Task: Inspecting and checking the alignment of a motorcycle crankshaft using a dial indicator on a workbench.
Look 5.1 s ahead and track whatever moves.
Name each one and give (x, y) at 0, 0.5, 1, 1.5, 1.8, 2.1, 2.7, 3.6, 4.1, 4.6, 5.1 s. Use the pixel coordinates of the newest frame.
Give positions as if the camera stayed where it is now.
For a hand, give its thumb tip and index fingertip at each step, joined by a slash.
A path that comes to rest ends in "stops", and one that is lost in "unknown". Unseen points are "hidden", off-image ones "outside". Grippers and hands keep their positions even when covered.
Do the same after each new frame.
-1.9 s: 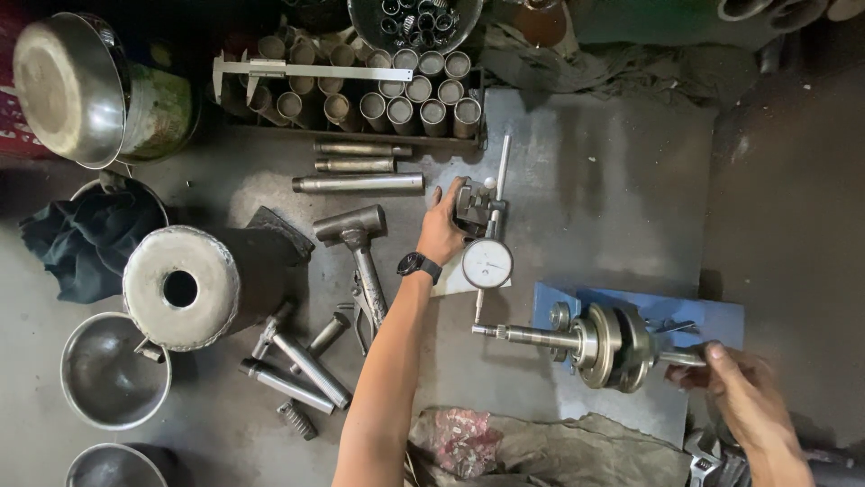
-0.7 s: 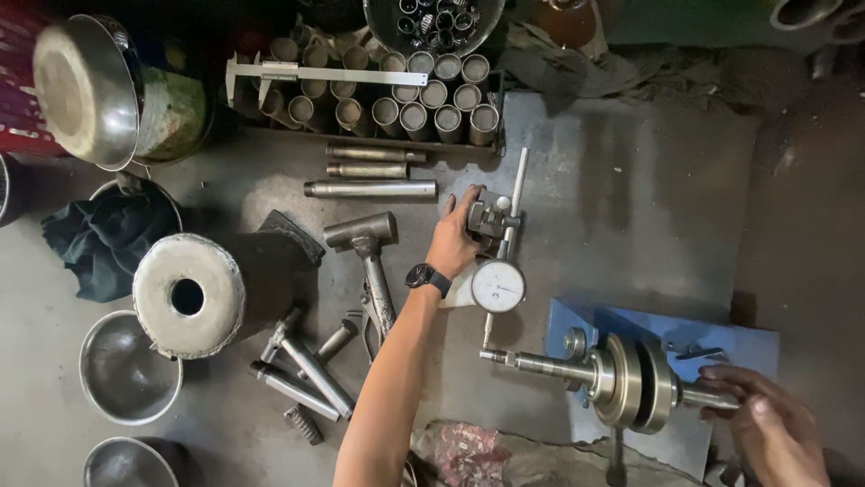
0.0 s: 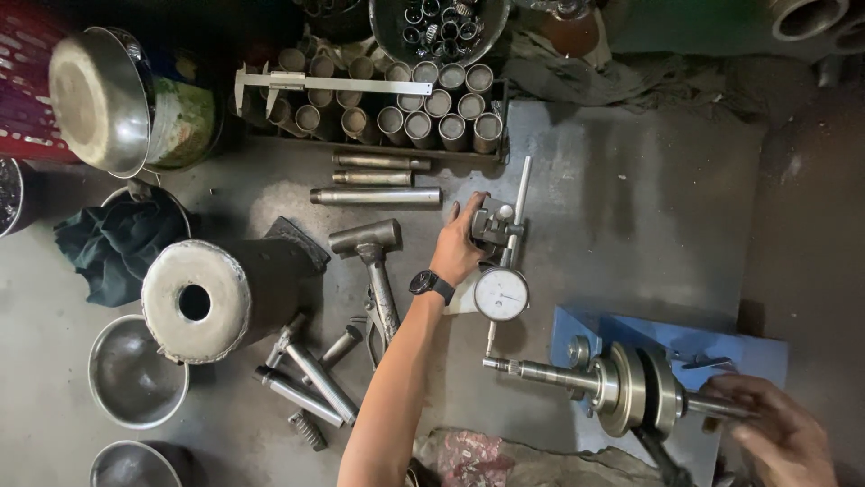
steel motorcycle crankshaft with connecting rod: (638, 391) (636, 387) (630, 386) (633, 388) (631, 386) (632, 386) (629, 372) outside outside outside outside
left hand: (492, 245)/(484, 193) (489, 268)/(484, 207) (591, 415)/(564, 338) (597, 414)/(566, 340) (600, 420)/(568, 343) (600, 417)/(568, 340) (568, 385)/(556, 348) outside outside/(823, 444) (675, 423)/(680, 392) outside
right hand: (720, 418)/(721, 393) (754, 395)/(725, 396) (723, 405)/(721, 393) (743, 399)/(718, 380) (737, 391)/(724, 395) (715, 402)/(714, 390) (715, 394)/(711, 382) outside/(726, 426) outside outside outside

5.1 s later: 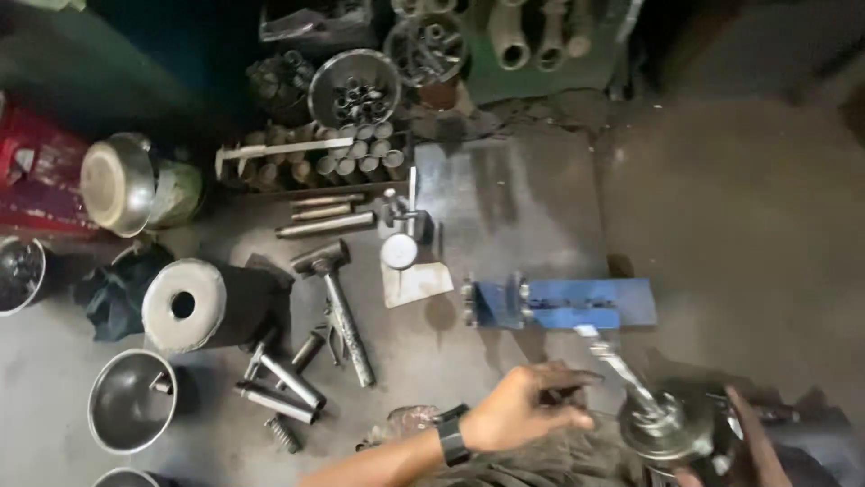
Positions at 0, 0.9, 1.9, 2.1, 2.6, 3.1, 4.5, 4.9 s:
steel motorcycle crankshaft with connecting rod: (666, 426) (491, 328) (485, 329) (513, 345) (510, 342) (510, 346) stops
left hand: (579, 426)/(583, 391) (450, 350)/(451, 337) (451, 347)/(434, 316) (457, 350)/(438, 305) stops
right hand: (689, 451)/(732, 399) (498, 370)/(485, 277) (554, 374)/(556, 304) (608, 338)/(609, 342) (592, 352)/(587, 351) (587, 343)/(590, 355) (585, 351)/(583, 349) (588, 338)/(579, 340)

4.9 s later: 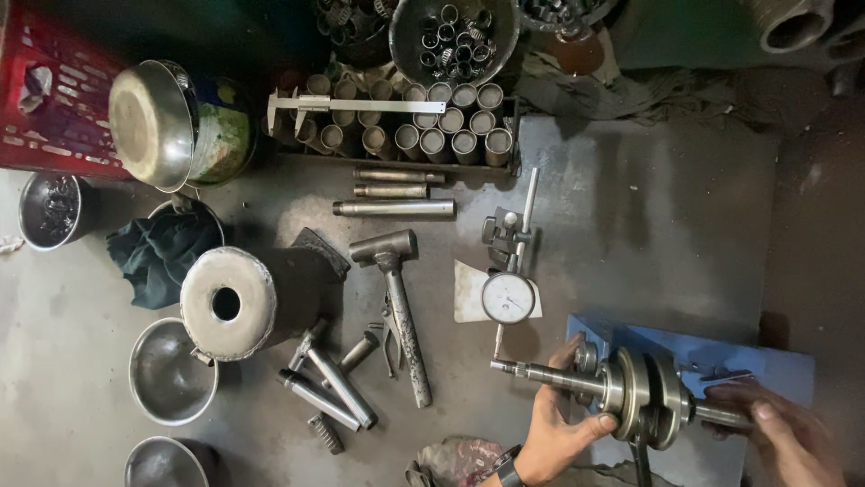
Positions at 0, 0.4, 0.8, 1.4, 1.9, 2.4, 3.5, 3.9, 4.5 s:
steel motorcycle crankshaft with connecting rod: (643, 398) (643, 398) (642, 398) (644, 398) (632, 395) outside outside outside (654, 432)
left hand: (613, 422)/(577, 339) (612, 422)/(578, 338) (614, 426)/(578, 339) (611, 424)/(577, 341) (561, 379)/(555, 387) (669, 452)/outside outside/(723, 454) outside (574, 419)/(575, 415)
right hand: (752, 403)/(726, 394) (753, 402)/(749, 417) (724, 416)/(722, 406) (744, 409)/(736, 387) (732, 427)/(737, 406) outside/(689, 434) outside outside outside/(697, 376)

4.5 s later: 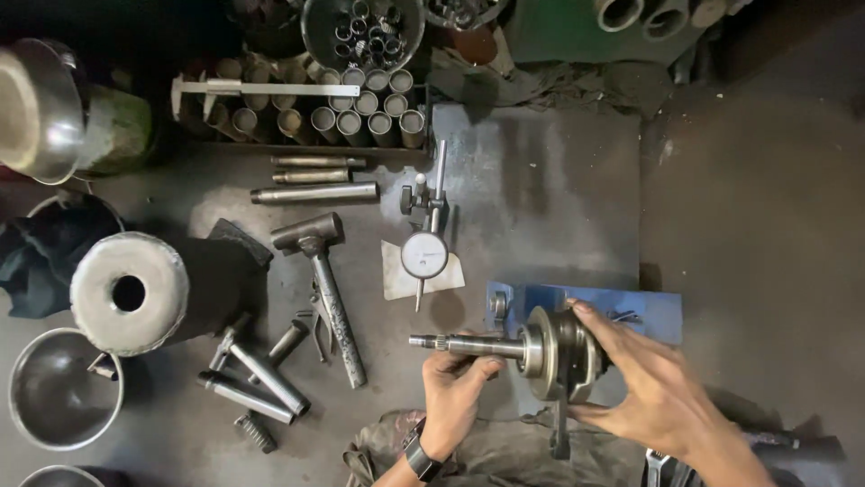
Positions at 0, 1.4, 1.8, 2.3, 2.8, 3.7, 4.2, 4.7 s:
steel motorcycle crankshaft with connecting rod: (561, 354) (535, 340) (546, 346) (546, 345) (544, 346) (542, 337) (547, 330) (521, 383)
left hand: (497, 360)/(498, 357) (489, 355)/(474, 319) (510, 365)/(482, 303) (511, 362)/(483, 300) (509, 362)/(482, 302) (503, 355)/(477, 305) (482, 322)/(492, 326) (439, 324)/(493, 347)
right hand: (572, 413)/(585, 295) (581, 387)/(603, 310) (633, 342)/(624, 349) (630, 339)/(620, 350) (610, 359)/(611, 350) (615, 343)/(609, 337) (627, 342)/(626, 339) (613, 363)/(572, 358)

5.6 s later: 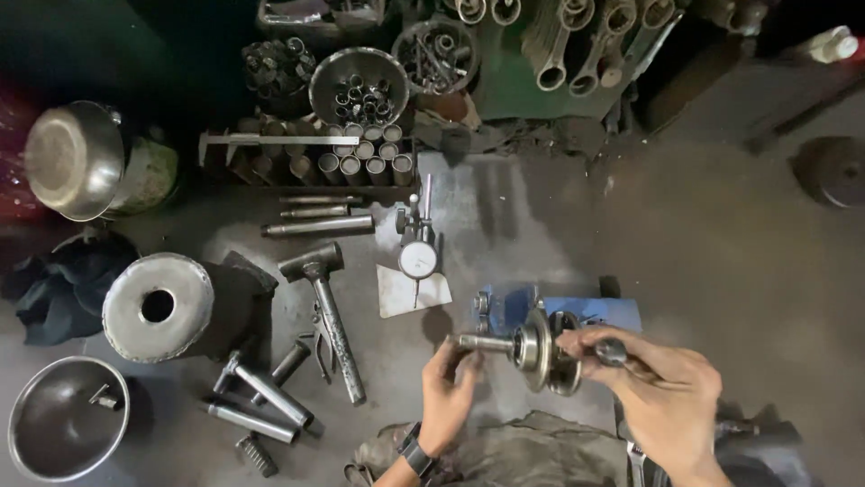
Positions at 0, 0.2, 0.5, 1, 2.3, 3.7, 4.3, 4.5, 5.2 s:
steel motorcycle crankshaft with connecting rod: (550, 352) (537, 334) (526, 322) (518, 320) (518, 335) stops
left hand: (474, 356)/(477, 345) (501, 356)/(479, 309) (481, 333)/(480, 316) (480, 330)/(477, 311) (499, 343)/(475, 309) (498, 342)/(477, 310) (499, 342)/(476, 309) (499, 342)/(475, 308) (410, 296)/(387, 265)
right hand: (588, 365)/(591, 334) (569, 341)/(569, 321) (551, 332)/(547, 310) (541, 328)/(537, 304) (607, 334)/(604, 346) (615, 347)/(616, 339) (611, 351)/(607, 335) (614, 340)/(610, 347) (622, 321)/(607, 319)

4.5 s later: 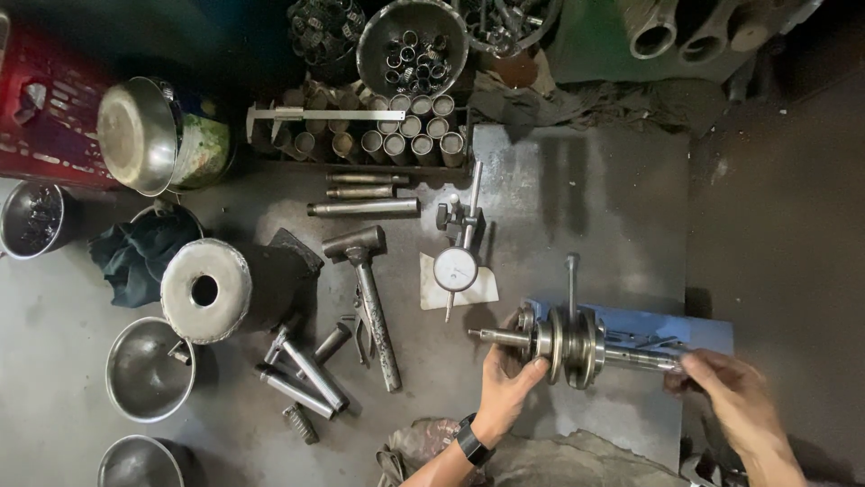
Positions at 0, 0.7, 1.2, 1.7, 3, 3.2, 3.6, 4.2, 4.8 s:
steel motorcycle crankshaft with connecting rod: (569, 346) (577, 347) (558, 359) (569, 368) (569, 384) stops
dial indicator on magnetic stand: (456, 252) (456, 252) (445, 262) (504, 255) (504, 263) stops
left hand: (544, 362)/(522, 315) (453, 288)/(430, 254) (438, 233)/(435, 241) (488, 251)/(482, 201) (496, 259)/(484, 211) stops
right hand: (690, 363)/(683, 369) (704, 352)/(684, 344) (739, 349)/(700, 345) (723, 353)/(680, 354) (686, 391)/(698, 395) (683, 395)/(683, 394) (680, 403)/(684, 386) (694, 397)/(692, 405) (675, 410)/(680, 389)

